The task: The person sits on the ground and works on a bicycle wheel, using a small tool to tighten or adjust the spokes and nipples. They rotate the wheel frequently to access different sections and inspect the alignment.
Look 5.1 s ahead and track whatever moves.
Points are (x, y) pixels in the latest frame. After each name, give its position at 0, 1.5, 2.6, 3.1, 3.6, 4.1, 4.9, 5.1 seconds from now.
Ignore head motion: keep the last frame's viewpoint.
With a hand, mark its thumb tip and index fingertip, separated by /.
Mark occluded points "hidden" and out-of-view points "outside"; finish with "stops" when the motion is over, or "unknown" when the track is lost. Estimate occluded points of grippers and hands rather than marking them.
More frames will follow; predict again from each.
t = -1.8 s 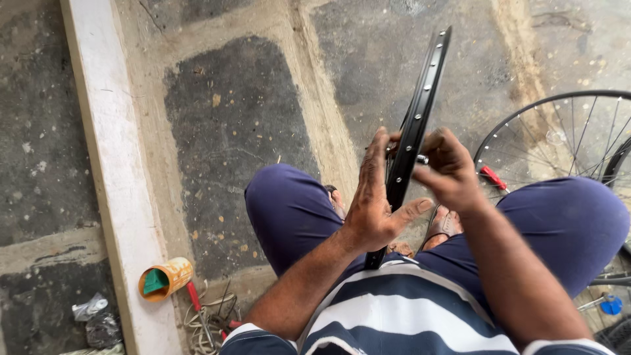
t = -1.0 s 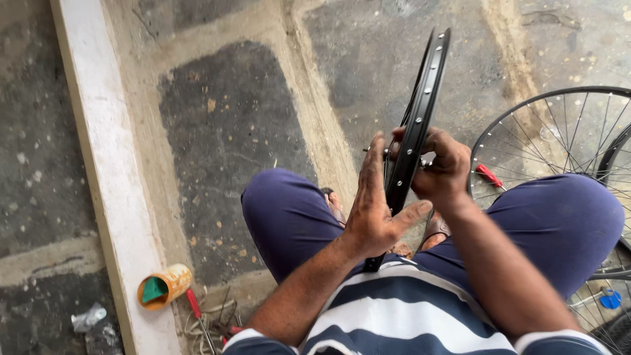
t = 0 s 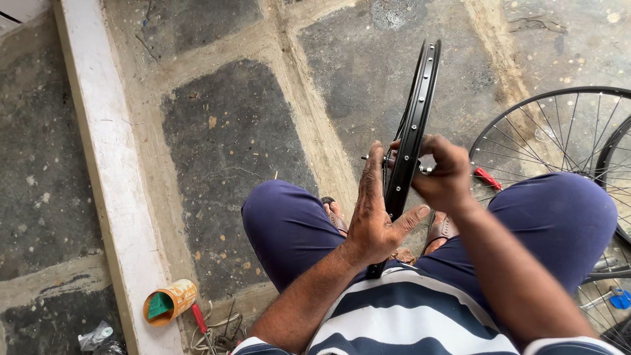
left hand: (424, 212)/(376, 150) (428, 204)/(385, 137) (397, 162)/(416, 155) (389, 167)/(410, 156) (391, 173)/(411, 160) (393, 178)/(409, 165) (388, 177)/(416, 182) (381, 176)/(401, 163)
right hand: (395, 168)/(404, 157) (418, 163)/(400, 153) (393, 180)/(400, 152) (399, 165)/(412, 151) (395, 171)/(406, 155) (403, 176)/(412, 160) (409, 189)/(412, 170) (420, 181)/(421, 169)

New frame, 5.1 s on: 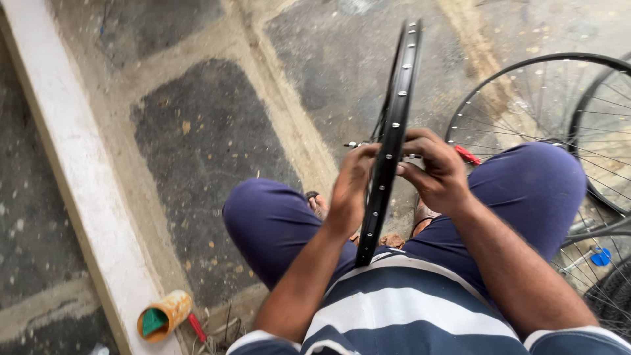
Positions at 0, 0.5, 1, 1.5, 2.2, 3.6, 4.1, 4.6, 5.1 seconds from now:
black spoked bicycle wheel: (390, 146) (377, 144) (364, 140) (368, 146) (368, 148) (374, 147) (378, 150) stops
left hand: (357, 168)/(376, 152) (385, 174)/(371, 121) (391, 166)/(341, 110) (394, 168)/(340, 114) (395, 176)/(338, 118) (400, 179)/(347, 116) (402, 177)/(360, 118) (404, 177)/(360, 117) (408, 182)/(366, 120)
right hand: (395, 169)/(395, 156) (573, 98)/(586, 87) (377, 156)/(376, 139) (370, 147)/(376, 135) (379, 151)/(362, 131) (372, 150)/(384, 141) (378, 156)/(376, 135) (374, 152)/(369, 138) (384, 146)/(395, 138)

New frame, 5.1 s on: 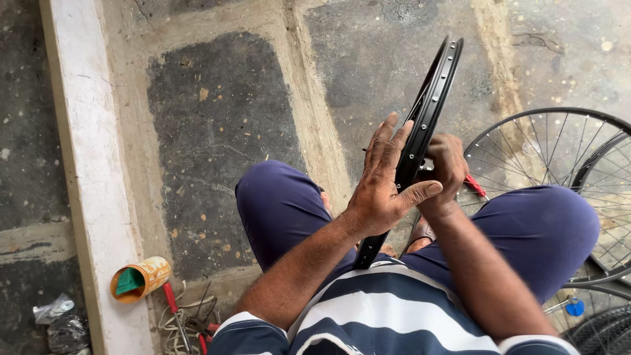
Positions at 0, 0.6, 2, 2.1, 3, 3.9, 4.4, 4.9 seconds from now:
left hand: (437, 191)/(406, 122) (440, 193)/(411, 124) (425, 217)/(385, 147) (418, 243)/(390, 182) (436, 192)/(394, 126) (416, 148)/(429, 154) (403, 146)/(423, 156) (414, 148)/(425, 163)
right hand: (411, 153)/(425, 147) (409, 156)/(423, 152) (409, 168)/(407, 147) (429, 153)/(415, 143) (426, 157)/(427, 148) (424, 165)/(429, 139) (415, 172)/(421, 143) (421, 174)/(423, 142)

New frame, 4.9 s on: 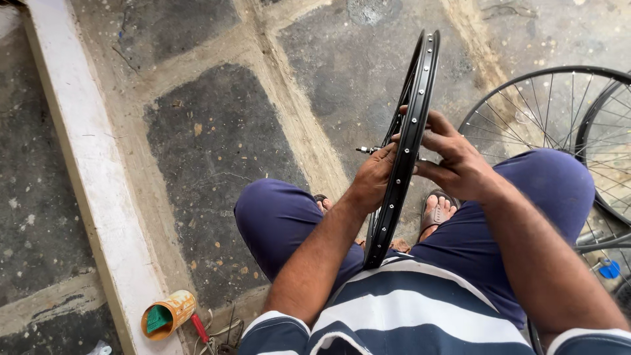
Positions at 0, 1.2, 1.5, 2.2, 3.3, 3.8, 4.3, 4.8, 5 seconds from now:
black spoked bicycle wheel: (404, 154) (391, 146) (384, 149) (387, 153) (390, 156) (394, 154) (386, 153) (386, 155) (395, 150)
left hand: (399, 145)/(412, 158) (399, 203)/(392, 148) (389, 187)/(364, 122) (419, 196)/(359, 131) (418, 198)/(357, 134) (406, 233)/(382, 185) (410, 186)/(363, 130) (418, 201)/(363, 137) (422, 202)/(367, 137)
right hand: (407, 170)/(404, 139) (424, 114)/(419, 105) (396, 156)/(395, 140) (384, 155)/(390, 139) (406, 155)/(385, 141) (413, 134)/(400, 131) (402, 141)/(390, 137) (397, 165)/(398, 153) (391, 153)/(396, 142)

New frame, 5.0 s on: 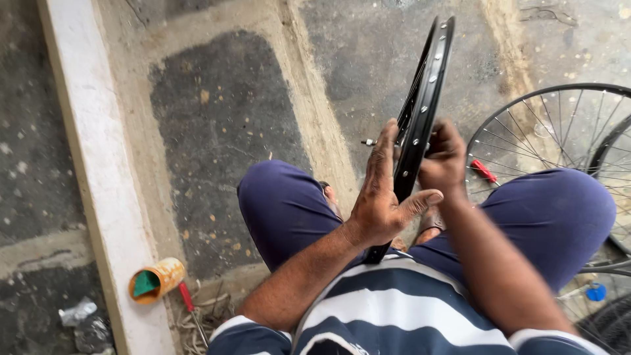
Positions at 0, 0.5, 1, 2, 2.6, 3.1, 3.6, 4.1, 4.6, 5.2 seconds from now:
black spoked bicycle wheel: (412, 145) (414, 147) (416, 152) (415, 149) (406, 151) (408, 152) (414, 149) (413, 150) (417, 150) (425, 154)
small metal spoke wrench: hidden hidden hidden hidden (445, 105) (429, 145) hidden hidden hidden hidden
left hand: (435, 201)/(387, 127) (429, 202)/(385, 131) (408, 136)/(431, 153) (405, 137)/(419, 153) (409, 189)/(398, 127) (431, 187)/(389, 117) (437, 192)/(386, 121) (390, 152)/(414, 132) (407, 137)/(428, 132) (420, 137)/(443, 132)
right hand: (405, 148)/(413, 137) (401, 147)/(418, 132) (422, 160)/(416, 128) (402, 153)/(422, 134) (449, 117)/(450, 106) (409, 136)/(418, 125) (401, 135)/(406, 124) (405, 130)/(424, 133) (416, 148)/(428, 121) (413, 156)/(429, 130)

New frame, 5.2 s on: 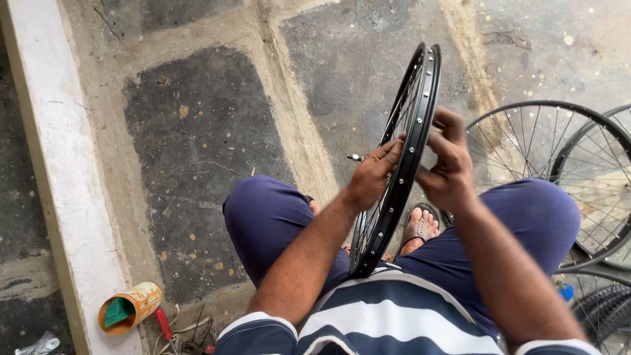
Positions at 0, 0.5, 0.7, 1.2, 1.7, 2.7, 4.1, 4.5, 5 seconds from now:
black spoked bicycle wheel: (401, 163) (401, 161) (405, 163) (405, 162) (403, 164) (378, 156) (375, 163) (378, 169) (363, 166)
small metal spoke wrench: hidden hidden hidden hidden hidden (393, 162) (355, 161) (363, 174) (359, 167)
left hand: (396, 146)/(416, 141) (401, 142)/(417, 159) (405, 148)/(427, 155) (395, 159)/(411, 148) (396, 149)/(418, 149) (382, 196)/(367, 134) (387, 89)/(379, 37) (386, 92)/(375, 41) (381, 92)/(370, 39)
right hand: (391, 165)/(405, 140) (414, 167)/(413, 135) (416, 169)/(408, 134) (402, 151)/(419, 148) (404, 172)/(397, 141) (394, 167)/(393, 156) (351, 170)/(347, 156) (352, 164)/(358, 152) (359, 177)/(346, 157)

